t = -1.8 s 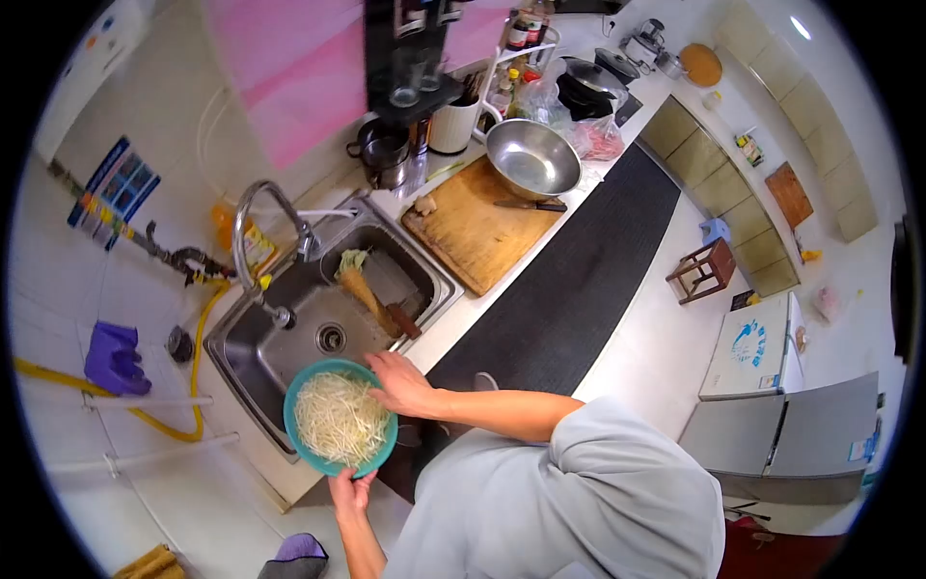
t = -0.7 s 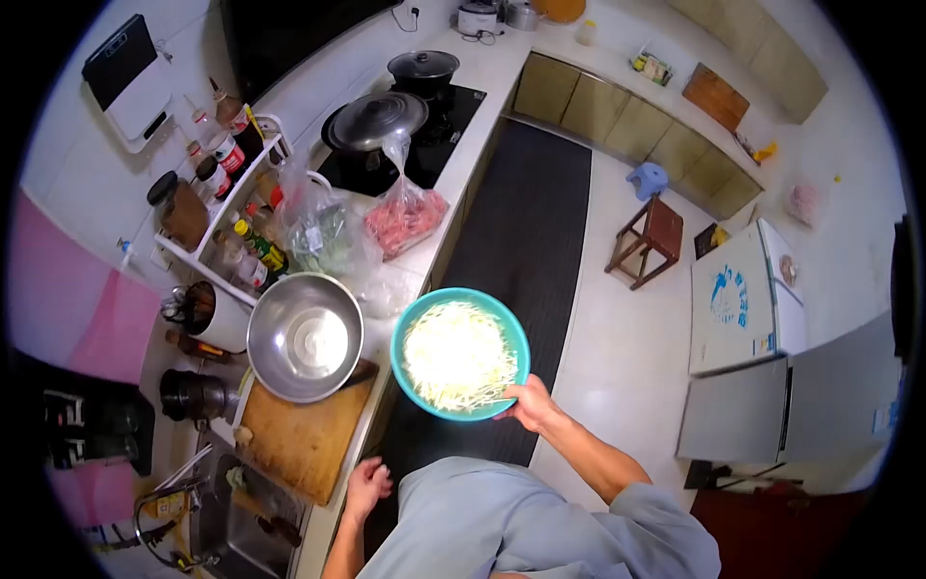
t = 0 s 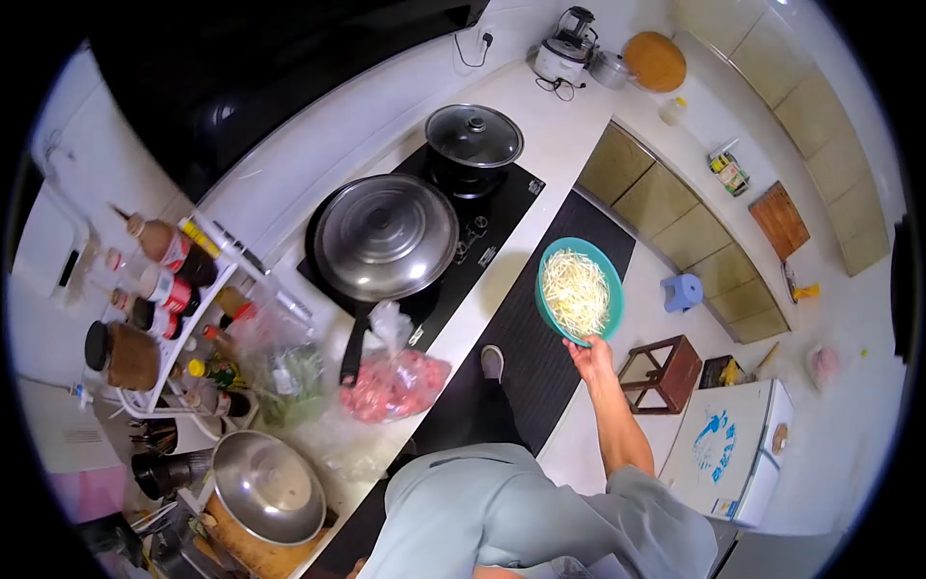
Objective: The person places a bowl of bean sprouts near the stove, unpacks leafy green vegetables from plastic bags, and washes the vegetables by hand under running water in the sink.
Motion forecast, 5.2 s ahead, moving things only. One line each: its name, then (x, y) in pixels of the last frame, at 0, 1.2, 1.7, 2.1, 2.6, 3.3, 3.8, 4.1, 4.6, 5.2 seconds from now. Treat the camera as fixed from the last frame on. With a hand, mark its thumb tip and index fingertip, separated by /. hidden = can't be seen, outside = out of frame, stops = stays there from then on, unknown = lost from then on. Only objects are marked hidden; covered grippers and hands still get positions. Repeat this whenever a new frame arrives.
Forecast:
teal bowl of bean sprouts: (579, 292) (555, 158) stops
large translucent plastic bag: (281, 362) (281, 362) (281, 362) (286, 354) (272, 347) outside outside (210, 568) (215, 570) outside
clear labelled packet of leafy greens: (288, 382) (288, 382) (288, 382) (301, 374) (273, 446) outside outside (231, 562) (237, 567) (243, 578)
small red-lidded container: hidden hidden hidden hidden hidden (288, 329) (288, 329) (288, 329) (287, 328) (246, 323)
left hand: (365, 460)/(369, 461) (425, 471)/(414, 471) (340, 421)/(324, 417) (253, 351)/(235, 351) (240, 369)/(242, 358) unknown
right hand: (585, 337)/(580, 325) (565, 177)/(557, 180) (564, 238)/(550, 246) (549, 301)/(536, 304) (457, 391)/(452, 392) (405, 441)/(399, 440) (295, 433)/(292, 425) (302, 381)/(305, 369) (283, 353)/(283, 314) (246, 337)/(240, 321)

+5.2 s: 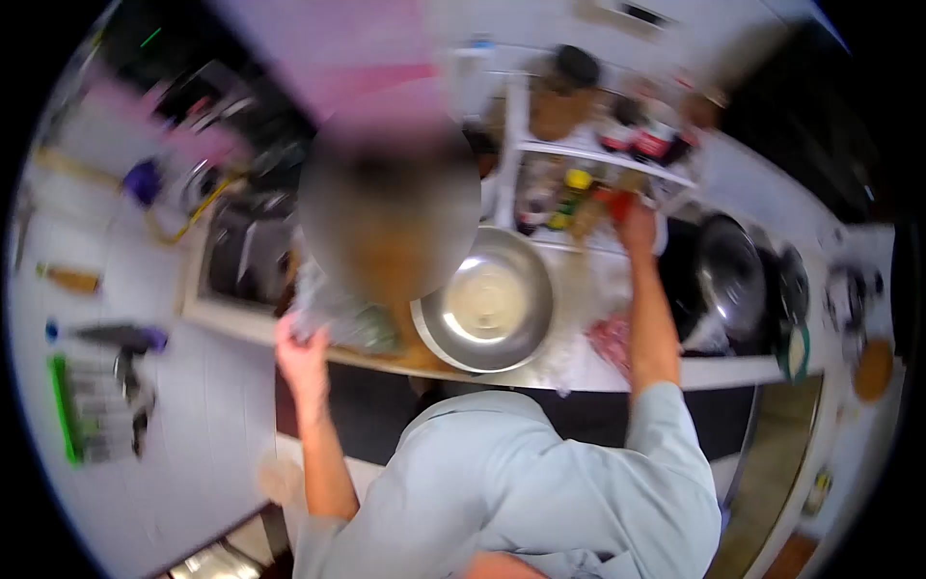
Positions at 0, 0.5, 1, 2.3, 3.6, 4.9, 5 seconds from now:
large translucent plastic bag: (340, 311) (342, 268) (311, 306) (347, 304) (293, 259) stops
clear labelled packet of leafy greens: (362, 327) (363, 325) (320, 342) (416, 296) (353, 315) (342, 348) (347, 350)
left hand: (323, 330)/(301, 313) (309, 275)/(295, 240) (270, 372)/(262, 347) (265, 296)/(279, 304) (283, 337)/(294, 312) (334, 359)/(346, 352) (333, 366)/(358, 365)
right hand: (618, 211)/(626, 200) (393, 233)/(403, 218) (315, 300)/(296, 281) (395, 310)/(395, 292) (348, 309)/(337, 303) (292, 337)/(295, 336) (290, 317)/(293, 315)

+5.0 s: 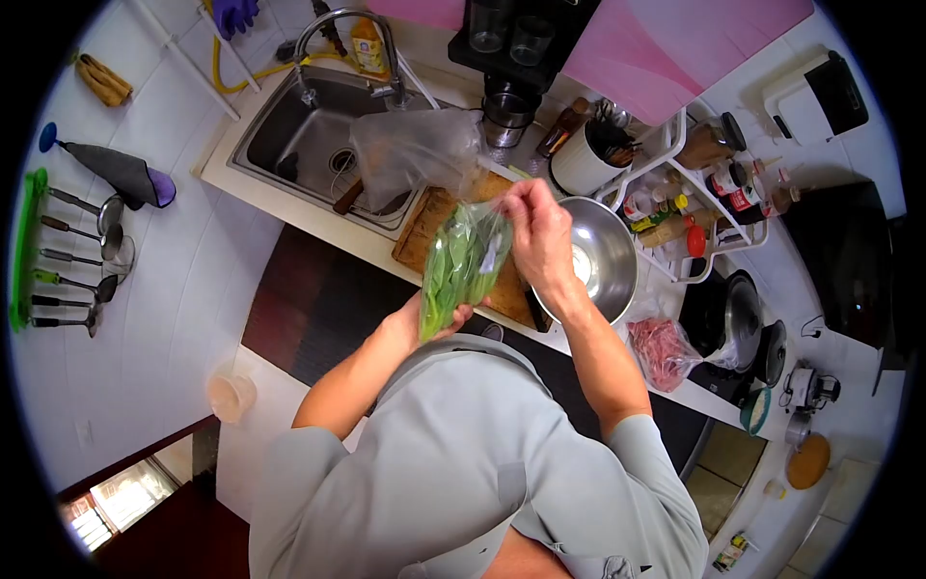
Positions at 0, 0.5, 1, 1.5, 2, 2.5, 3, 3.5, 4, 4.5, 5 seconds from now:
clear labelled packet of leafy greens: (463, 263) (446, 259) (445, 252) (453, 247) (457, 251) (454, 254) stops
left hand: (451, 275)/(480, 282) (453, 273)/(480, 280) (431, 268)/(459, 286) (445, 231)/(453, 219) (453, 234)/(454, 229) (451, 240)/(456, 234) (454, 238)/(457, 234) (458, 239)/(462, 236) (459, 241)/(464, 239) (460, 241)/(462, 241) (453, 240)/(455, 240)
right hand: (509, 197)/(509, 197) (468, 249)/(479, 228) (478, 229)/(487, 230) (464, 225)/(470, 226) (467, 219)/(472, 228) (468, 227)/(469, 237) (472, 227)/(475, 237) (489, 220)/(488, 216) (477, 245)/(471, 236) (476, 244)/(475, 241) (478, 251)/(476, 250)

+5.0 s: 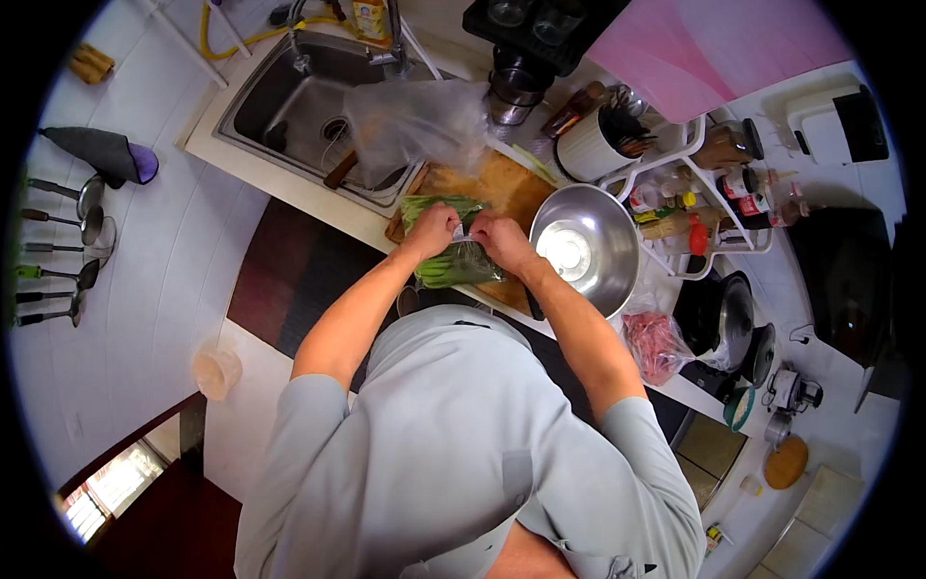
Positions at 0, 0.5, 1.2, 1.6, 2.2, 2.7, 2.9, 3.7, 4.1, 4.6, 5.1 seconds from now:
clear labelled packet of leafy greens: (453, 243) (451, 235) (446, 226) (447, 223) (440, 236) (434, 236) (435, 237) (428, 243) (429, 245) (430, 246) (419, 239)
left hand: (452, 223)/(454, 222) (442, 217)/(443, 216) (409, 210)/(410, 209) (420, 207)/(421, 204) (422, 220)/(426, 203) (403, 252)/(408, 252) (400, 253)/(401, 251) (394, 244)/(399, 241) (393, 240)/(393, 237) (395, 241)/(398, 242) (377, 216)/(384, 217)
right hand: (479, 237)/(477, 236) (500, 238)/(495, 232) (517, 212)/(514, 208) (497, 233)/(487, 207) (485, 265)/(484, 258) (481, 252)/(467, 244) (466, 251)/(463, 239) (442, 256)/(442, 242) (445, 261)/(445, 240) (437, 261)/(449, 245) (456, 238)/(456, 237)

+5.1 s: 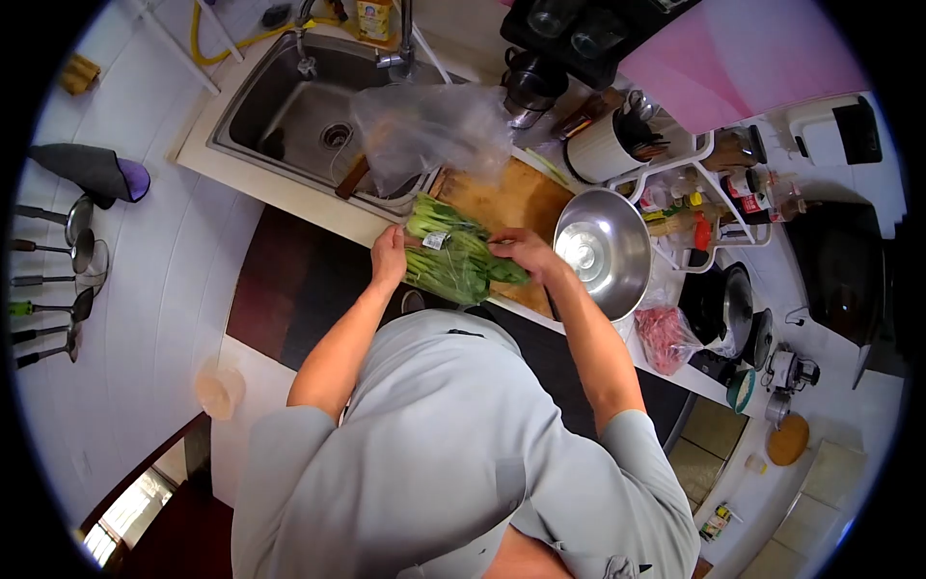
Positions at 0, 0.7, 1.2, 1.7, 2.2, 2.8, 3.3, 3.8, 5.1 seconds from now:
clear labelled packet of leafy greens: (447, 250) (439, 247) (441, 250) (441, 249) (425, 244) (427, 248) (425, 249) (435, 249) (434, 250)
bunch of bok choy: (503, 266) (519, 209) stops
bunch of bok choy: hidden hidden hidden (478, 247) (520, 215) (496, 215) (505, 216) stops
left hand: (400, 228)/(405, 227) (398, 226)/(408, 234) (416, 229)/(424, 243) (400, 225)/(409, 232) (379, 222)/(392, 231) (397, 241)/(392, 230) (402, 244)/(396, 224) (411, 226)/(414, 223) (398, 225)/(409, 222)
right hand: (490, 249)/(487, 247) (475, 258)/(455, 245) (457, 253)/(461, 235) (490, 250)/(498, 236) (538, 214)/(550, 205) (495, 239)/(498, 216) (450, 252)/(440, 246) (450, 237)/(443, 228) (448, 256)/(445, 242)

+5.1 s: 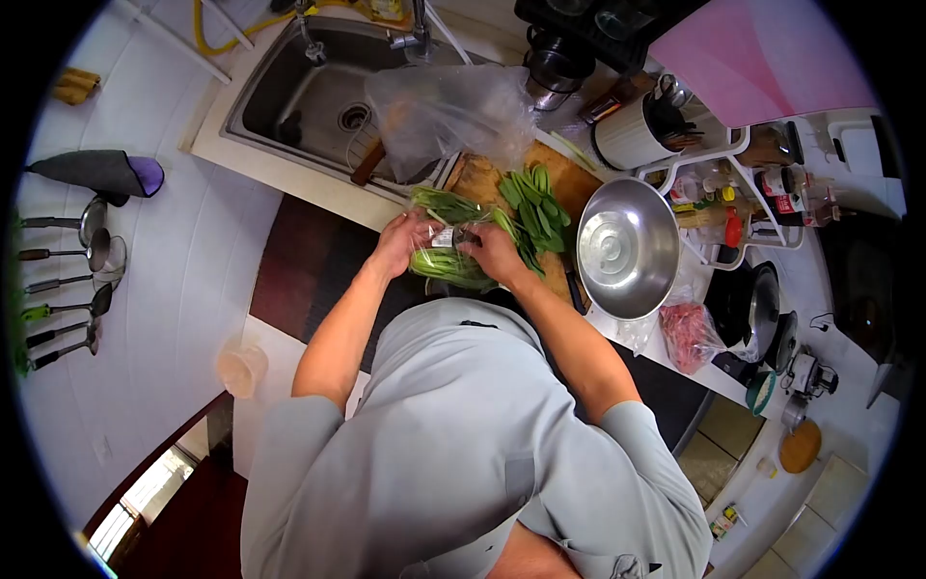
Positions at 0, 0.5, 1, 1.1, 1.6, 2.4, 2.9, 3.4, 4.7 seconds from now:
clear labelled packet of leafy greens: (451, 240) (445, 239) (430, 244) (426, 240) (415, 255) (525, 295) (543, 297) (538, 330) (471, 312)
bunch of bok choy: (518, 242) (512, 231) (509, 252) (498, 262) (501, 210) hidden hidden (511, 239) (511, 239)
left hand: (414, 214)/(426, 210) (406, 211)/(422, 207) (381, 214)/(398, 210) (374, 212)/(392, 207) (357, 218)/(380, 217) (442, 253)/(474, 238) (483, 281)/(494, 256) (492, 318)/(497, 289) (407, 265)/(425, 266)
right hand: (466, 248)/(463, 233) (478, 247)/(478, 236) (530, 217)/(535, 199) (513, 234)/(518, 213) (500, 225)/(506, 192) (609, 335)/(610, 341) (572, 282)/(564, 263) (564, 316)/(554, 273) (508, 310)/(497, 293)

